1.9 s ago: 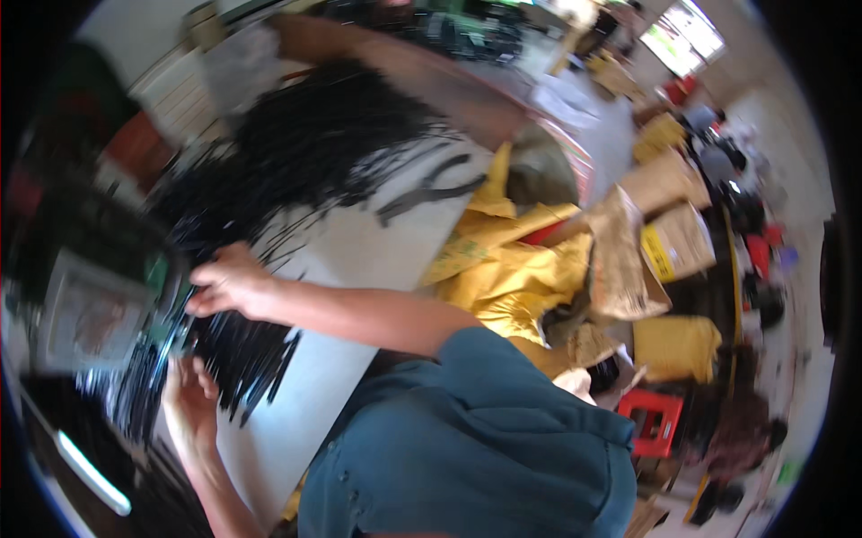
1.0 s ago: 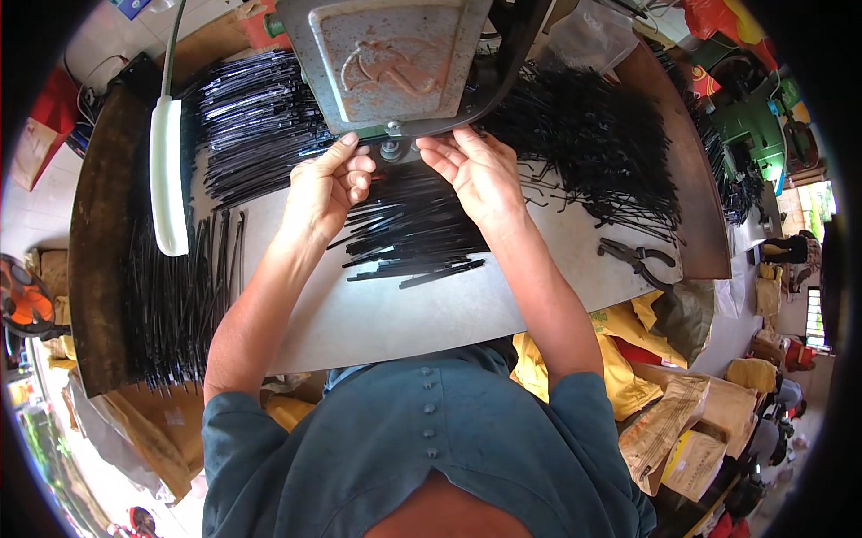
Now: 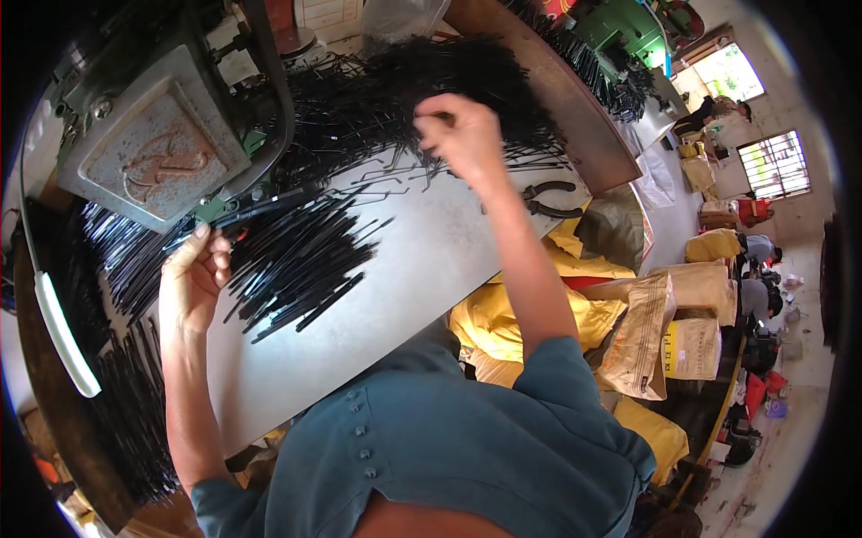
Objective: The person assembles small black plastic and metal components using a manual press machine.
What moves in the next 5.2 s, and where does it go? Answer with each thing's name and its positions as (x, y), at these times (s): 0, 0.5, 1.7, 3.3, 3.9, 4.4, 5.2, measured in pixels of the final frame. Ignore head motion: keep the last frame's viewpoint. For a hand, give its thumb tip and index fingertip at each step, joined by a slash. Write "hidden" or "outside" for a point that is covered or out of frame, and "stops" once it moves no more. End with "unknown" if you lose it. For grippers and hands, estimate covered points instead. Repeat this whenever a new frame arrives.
folding black umbrella rib assembly: (249, 213) (226, 299) (229, 304) (231, 283) (240, 305) (252, 307) (249, 286)
long thin black metal rod: hidden hidden (335, 243) (247, 279) (257, 312) (265, 302) (278, 285)
left hand: (199, 228)/(212, 232) (225, 243)/(225, 235) (236, 248)/(232, 242) (223, 241)/(222, 253) (245, 255)/(243, 266) (249, 249)/(249, 263) (240, 228)/(244, 245)
right hand: (419, 124)/(417, 114) (416, 125)/(419, 117) (253, 204)/(255, 213) (234, 216)/(239, 232) (250, 213)/(253, 230) (254, 233)/(257, 240) (246, 211)/(251, 223)

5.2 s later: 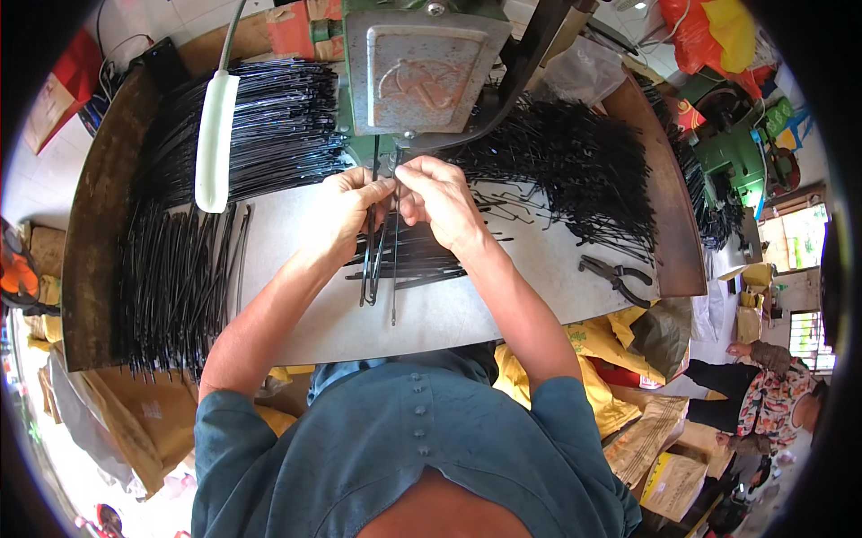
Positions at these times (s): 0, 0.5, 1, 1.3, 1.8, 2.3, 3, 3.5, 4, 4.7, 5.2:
folding black umbrella rib assembly: (370, 229) (364, 229) (231, 266) hidden hidden hidden hidden hidden hidden hidden hidden
long thin black metal rod: (396, 242) (389, 245) (241, 281) hidden hidden hidden hidden hidden hidden hidden hidden
thin black hooked wire: hidden hidden hidden hidden (493, 176) (479, 195) (421, 193) (449, 176) hidden hidden hidden
left hand: (391, 177)/(385, 193) (388, 179)/(382, 191) (254, 211)/(244, 206) (336, 215)/(335, 211) (381, 208)/(383, 201) (373, 207)/(374, 203) (400, 213)/(396, 204) (378, 207)/(382, 187) (387, 204)/(392, 195) (362, 209)/(372, 204) (366, 219)/(377, 208)
right hand: (403, 167)/(400, 179) (426, 166)/(420, 173) (517, 175)/(515, 170) (501, 175)/(493, 165) (515, 188)/(511, 183) (485, 204)/(483, 203) (428, 191)/(424, 199) (452, 181)/(447, 186) (440, 189)/(434, 192) (708, 113)/(705, 115) (706, 112)/(706, 121)

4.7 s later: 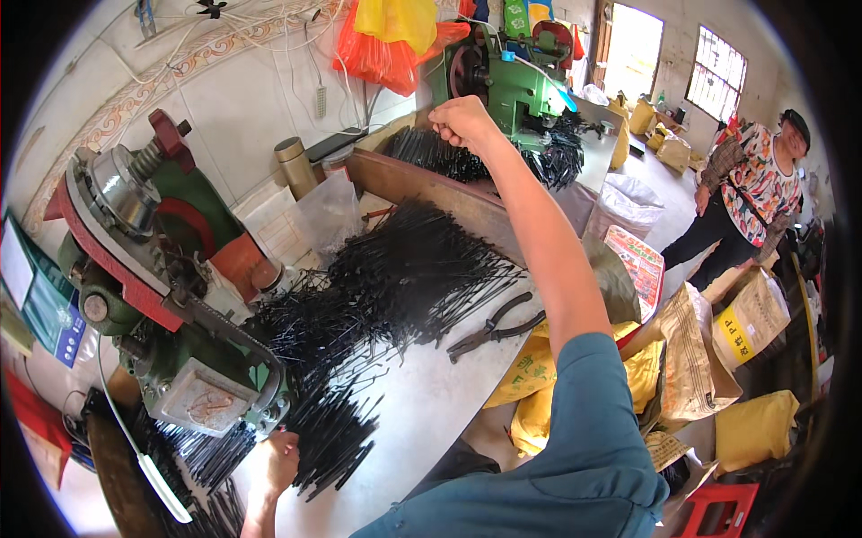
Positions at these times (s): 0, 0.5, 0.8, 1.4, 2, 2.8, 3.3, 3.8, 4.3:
thin black hooked wire: hidden hidden hidden hidden hidden (305, 414) (303, 403) (302, 391) (331, 386)
short black metal strut: hidden hidden hidden (352, 522) (352, 522) (352, 522) (352, 522) (352, 522) (369, 493)
short black metal strut: hidden hidden hidden hidden hidden (295, 423) (281, 426) (268, 429) hidden
left hand: (289, 446)/(294, 438) (297, 450)/(297, 439) (295, 453)/(293, 442) (314, 461)/(304, 444) (310, 457)/(305, 454) (302, 437)/(302, 432) (275, 441)/(277, 439) (269, 441)/(267, 434) (364, 506)/(355, 498)
right hand: (431, 116)/(432, 120) (429, 118)/(435, 125) (427, 150)/(428, 154) (342, 399)/(345, 399) (366, 287)/(366, 290) (308, 415)/(314, 418) (310, 387)/(311, 391) (300, 392)/(300, 391) (333, 377)/(333, 381)

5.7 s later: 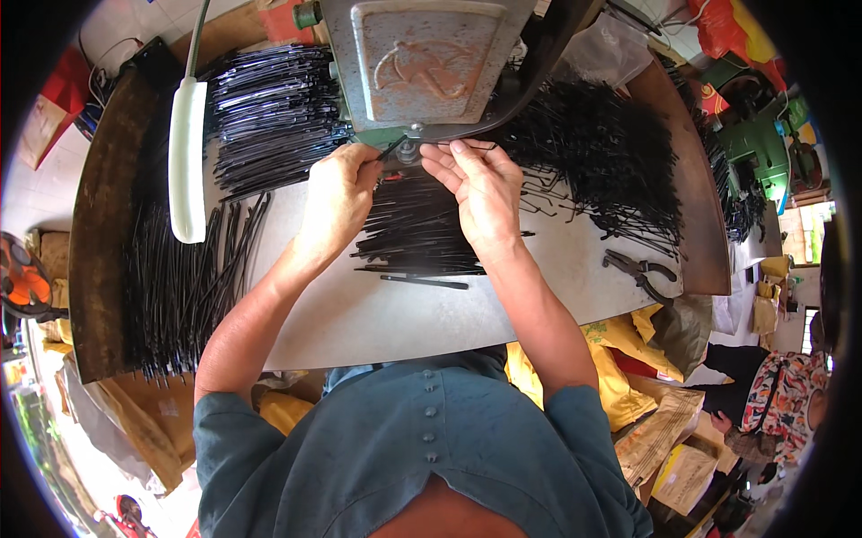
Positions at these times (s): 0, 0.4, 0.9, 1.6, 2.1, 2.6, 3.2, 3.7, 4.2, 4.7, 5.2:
thin black hooked wire: (461, 145) (456, 146) (447, 148) (499, 182) (443, 180) (431, 177) (427, 183) hidden hidden hidden hidden
short black metal strut: (382, 155) (388, 155) (406, 153) (491, 227) (452, 206) (443, 198) (436, 200) (382, 204) (436, 145) hidden hidden
long glossy black channel rib: hidden hidden hidden (296, 158) (329, 149) (339, 182) (326, 182) (350, 245) (402, 144) (406, 142) (426, 143)
left hand: (379, 165)/(376, 160) (383, 164)/(381, 156) (407, 175)/(398, 176) (298, 175)/(307, 168) (333, 158)/(358, 134) (363, 171)/(374, 147) (351, 176)/(372, 146) (374, 213)/(366, 233) (426, 230)/(422, 202) (371, 135)/(381, 151) (365, 138)/(375, 153)
right hand: (459, 140)/(456, 141) (455, 139)/(452, 140) (454, 148)/(449, 148) (496, 179)/(497, 197) (440, 156)/(446, 179) (426, 151)/(433, 172) (420, 154)/(427, 173) (399, 170)/(392, 183) (481, 135)/(468, 137) (467, 133)/(449, 131) (571, 172)/(567, 164)

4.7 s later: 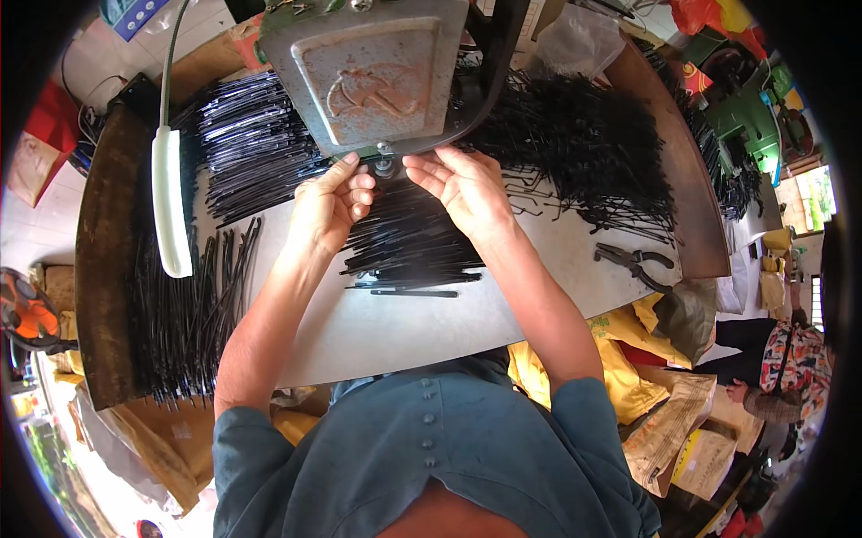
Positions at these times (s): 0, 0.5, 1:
long glossy black channel rib: (385, 156) (405, 155) (386, 247)
left hand: (351, 153)/(363, 167) (344, 157)/(356, 171) (357, 191)/(357, 194)
right hand: (444, 141)/(427, 141) (553, 169)/(549, 162) (571, 155)/(574, 147)

